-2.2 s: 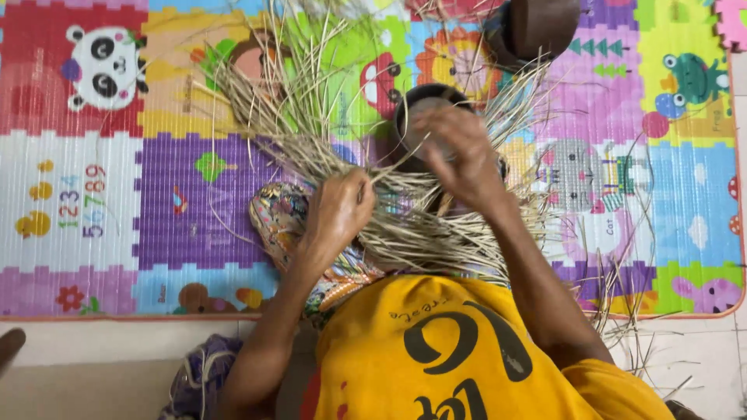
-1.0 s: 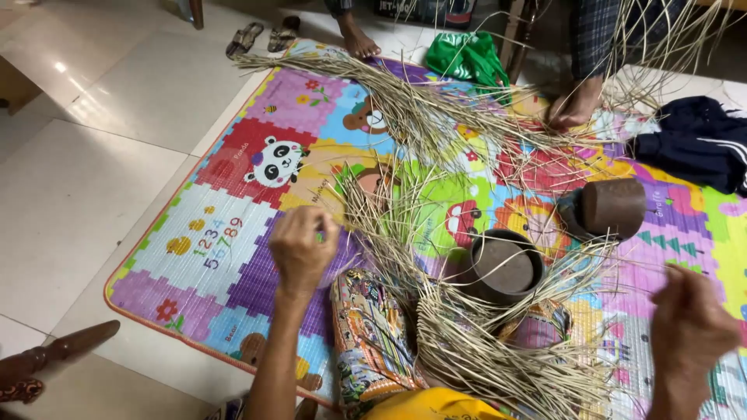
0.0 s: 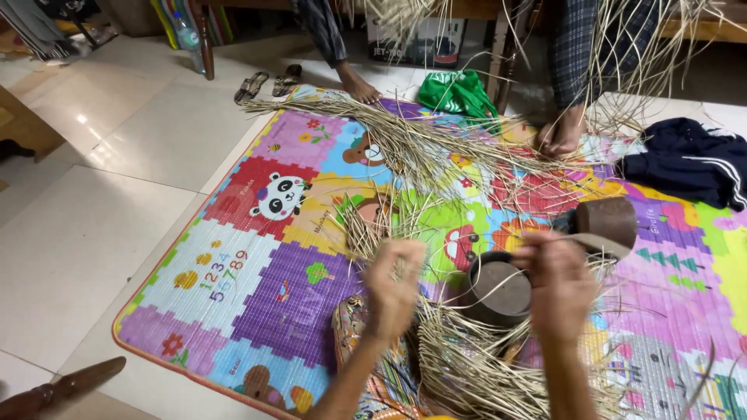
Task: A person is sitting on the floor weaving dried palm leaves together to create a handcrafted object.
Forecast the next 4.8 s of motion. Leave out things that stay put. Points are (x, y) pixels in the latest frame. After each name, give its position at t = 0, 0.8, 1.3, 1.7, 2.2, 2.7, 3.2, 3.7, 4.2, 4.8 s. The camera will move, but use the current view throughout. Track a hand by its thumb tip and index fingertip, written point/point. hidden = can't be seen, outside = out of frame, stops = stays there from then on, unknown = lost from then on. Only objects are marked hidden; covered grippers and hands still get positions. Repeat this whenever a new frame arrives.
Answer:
partly woven palm leaf bundle: (444, 333) (444, 333) (444, 333) (444, 333) (444, 333) (475, 338) (466, 350) (462, 354) (461, 353) (417, 355)
long dried palm strip: (490, 243) outside outside outside (423, 317) (460, 355) (398, 327) (438, 340) hidden hidden
left hand: (412, 257)/(410, 247) (415, 263)/(418, 260) (384, 258)/(387, 254) (376, 259)/(375, 257) (312, 288)/(311, 286) (457, 352)/(460, 351) (311, 317)/(318, 316) (424, 339)/(419, 339) (456, 350)/(448, 364) (403, 367)/(403, 361)
right hand: (564, 247)/(555, 238) (470, 324)/(463, 331) (473, 346)/(463, 351) (482, 347)/(477, 351) (630, 316)/(613, 314) (458, 371)/(463, 362) (481, 346)/(480, 342) (461, 349)/(461, 346) (455, 371)/(455, 367) (422, 367)/(421, 362)

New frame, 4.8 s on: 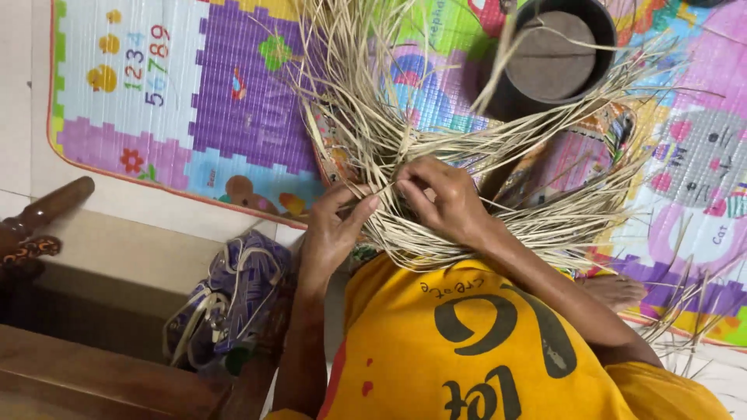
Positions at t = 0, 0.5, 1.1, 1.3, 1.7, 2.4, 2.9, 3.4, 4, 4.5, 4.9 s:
left hand: (373, 195)/(374, 182) (368, 187)/(367, 185) (376, 182)/(370, 191) (378, 184)/(369, 190) (382, 184)/(371, 192) (381, 169)/(374, 170) (373, 181)/(366, 182) (376, 171)/(365, 183) (374, 176)/(365, 187) (372, 174)/(372, 166) (374, 178)/(372, 175)
right hand: (400, 185)/(399, 178) (387, 179)/(396, 177) (400, 211)/(394, 214) (399, 197)/(398, 181) (402, 203)/(390, 173) (384, 171)/(382, 161) (379, 184)/(379, 178) (385, 189)/(380, 183) (378, 167)/(374, 161) (379, 175)/(372, 154) (383, 183)/(382, 162)

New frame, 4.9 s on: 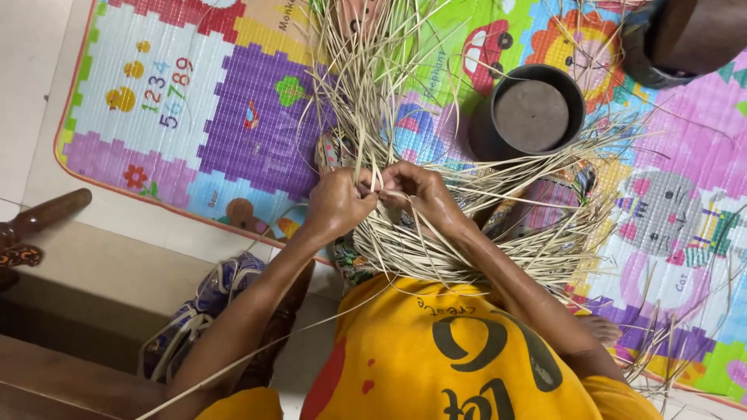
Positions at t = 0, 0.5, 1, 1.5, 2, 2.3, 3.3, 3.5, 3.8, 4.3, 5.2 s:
partly woven palm leaf bundle: (391, 196) (387, 192) (384, 192) (392, 195) (389, 193) (388, 194) (385, 192) (385, 192) (397, 180) (402, 184) (411, 175)
left hand: (374, 196)/(372, 193) (373, 191)/(368, 187) (369, 191)/(365, 192) (375, 194)/(378, 193) (374, 192)/(379, 191) (373, 185)/(380, 184) (374, 183)/(374, 181) (373, 185)/(373, 188) (386, 174)/(384, 172) (389, 155)/(388, 159) (405, 171)/(401, 168)
right hand: (383, 201)/(382, 182) (380, 198)/(383, 193) (381, 197)/(376, 196) (395, 171)/(390, 165) (389, 184)/(390, 178) (393, 182)/(392, 178) (392, 197)/(396, 202) (395, 201)/(394, 203) (375, 217)/(388, 166) (410, 248)/(405, 246) (388, 230)/(415, 196)

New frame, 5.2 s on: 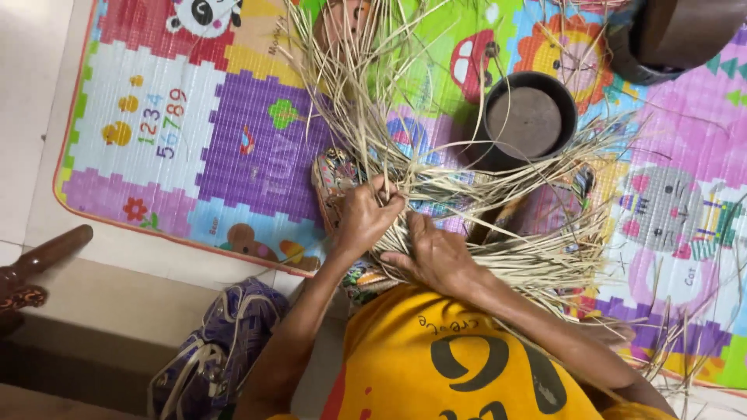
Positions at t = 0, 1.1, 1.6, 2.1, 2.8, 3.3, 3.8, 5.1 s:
partly woven palm leaf bundle: (406, 204) (401, 205) (397, 206) (397, 211) (405, 218) (401, 217) (407, 215) (418, 218)
left hand: (400, 201)/(395, 198) (380, 207)/(378, 204) (372, 201)/(375, 203) (383, 204)/(386, 205) (385, 213)/(395, 212) (389, 216)/(393, 220) (397, 219)/(399, 224) (402, 220)/(405, 228)
right hand: (387, 260)/(412, 223) (392, 243)/(409, 207) (408, 244)/(410, 196) (409, 214)/(398, 209) (393, 207)/(389, 190) (401, 226)/(401, 221) (419, 223)/(420, 220) (411, 226)/(414, 225)

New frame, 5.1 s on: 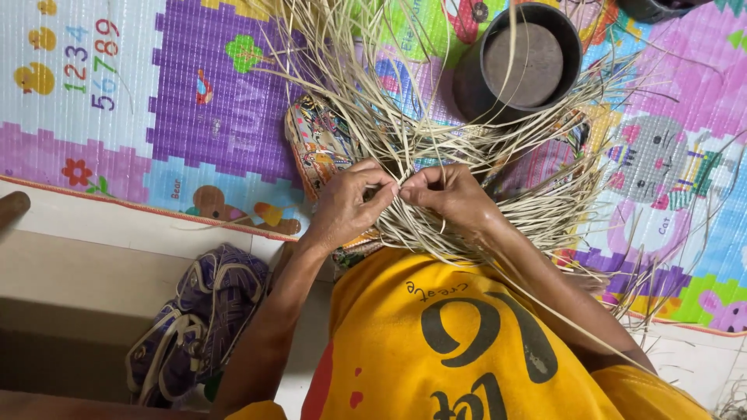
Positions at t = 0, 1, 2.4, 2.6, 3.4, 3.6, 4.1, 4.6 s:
left hand: (390, 189)/(394, 198) (383, 180)/(386, 173) (389, 174)/(389, 187) (390, 175)/(393, 187) (393, 183)/(390, 192) (393, 183)/(392, 192) (399, 181)/(395, 188) (387, 178)/(386, 181)
right hand: (400, 195)/(403, 194) (389, 182)/(397, 177) (402, 198)/(422, 203) (400, 194)/(414, 196) (414, 197)/(418, 189) (416, 203)/(413, 193) (407, 156)/(409, 167) (394, 181)/(400, 170)

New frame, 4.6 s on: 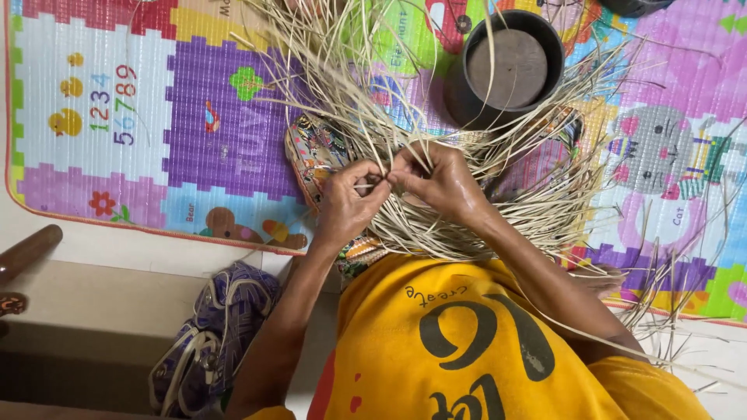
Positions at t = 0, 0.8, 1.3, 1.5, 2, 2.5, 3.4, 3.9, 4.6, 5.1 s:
partly woven palm leaf bundle: (403, 187) (403, 186) (405, 186) (408, 189) (399, 183) (394, 177) (407, 181) (408, 181) (384, 175) (383, 181)
short palm leaf scrap: hidden hidden hidden hidden hidden hidden hidden hidden (150, 91) (192, 123)
left hand: (386, 181)/(386, 184) (390, 180)/(387, 190) (391, 180)/(391, 186) (390, 177)/(390, 178) (381, 173)/(381, 174) (378, 169)/(377, 180) (389, 169)/(386, 181) (397, 172)/(389, 170) (189, 106)/(223, 136) (363, 176)/(365, 176)
right hand: (391, 183)/(397, 172) (413, 198)/(416, 194) (400, 195)/(404, 196) (396, 176)/(398, 179) (399, 183)/(402, 171) (392, 189)/(398, 184) (601, 130)/(602, 132) (413, 222)/(427, 180) (387, 204)/(400, 213) (380, 204)/(397, 214)

